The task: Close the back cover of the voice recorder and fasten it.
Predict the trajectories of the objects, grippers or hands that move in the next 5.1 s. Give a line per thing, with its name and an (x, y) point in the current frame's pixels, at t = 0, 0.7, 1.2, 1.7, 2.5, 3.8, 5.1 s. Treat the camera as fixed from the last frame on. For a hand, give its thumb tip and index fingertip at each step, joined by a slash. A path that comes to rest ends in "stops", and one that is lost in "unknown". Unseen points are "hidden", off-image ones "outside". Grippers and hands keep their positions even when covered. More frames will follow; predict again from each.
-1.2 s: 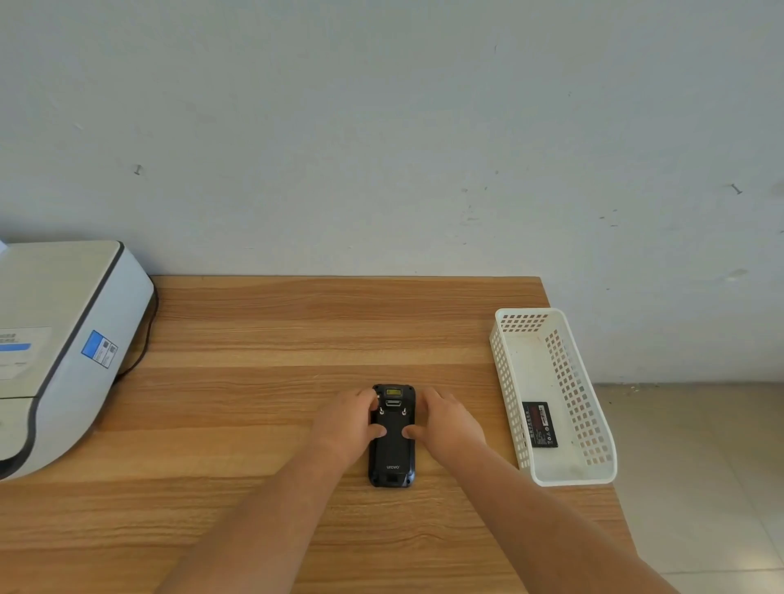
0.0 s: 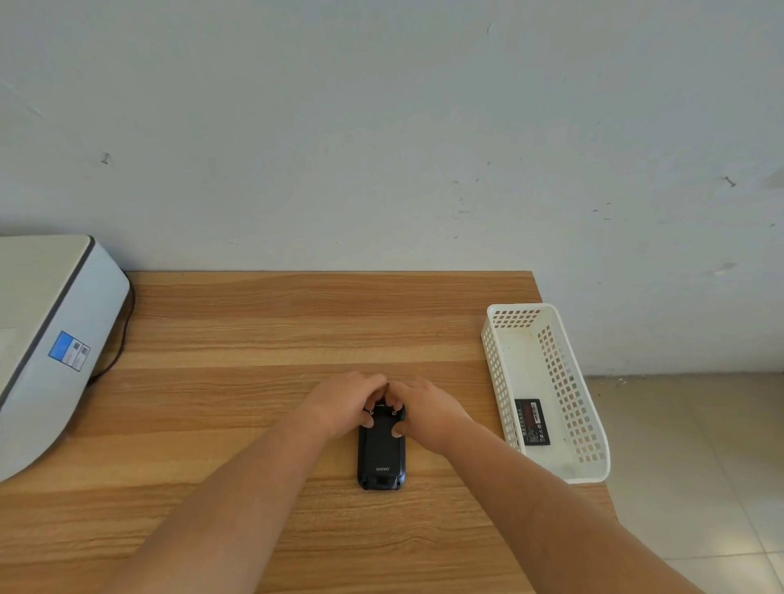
left hand: (372, 417)/(377, 402) (372, 419)/(375, 400) (371, 418)/(378, 394) (371, 418)/(374, 396) (380, 430)/(367, 407) (379, 431)/(363, 408) (372, 415)/(358, 411)
right hand: (393, 428)/(388, 402) (392, 428)/(386, 397) (392, 427)/(387, 398) (393, 427)/(388, 399) (393, 427)/(393, 402) (395, 426)/(407, 426) (390, 417)/(406, 411)

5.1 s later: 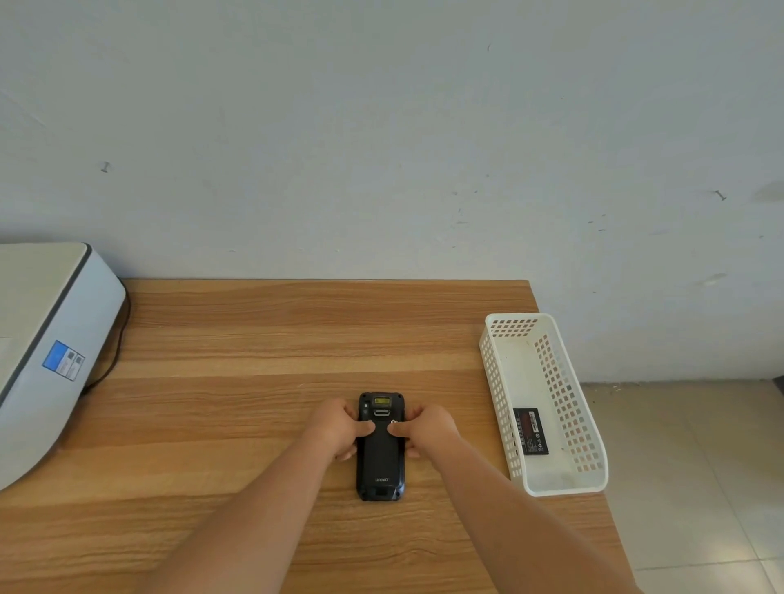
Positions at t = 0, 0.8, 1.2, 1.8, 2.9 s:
left hand: (371, 424)/(356, 421) (369, 432)/(360, 422) (372, 442)/(360, 426) (375, 470)/(360, 443) (373, 433)/(358, 437)
right hand: (389, 427)/(406, 420) (392, 438)/(404, 428) (391, 452)/(401, 431) (394, 478)/(404, 437) (392, 438)/(406, 438)

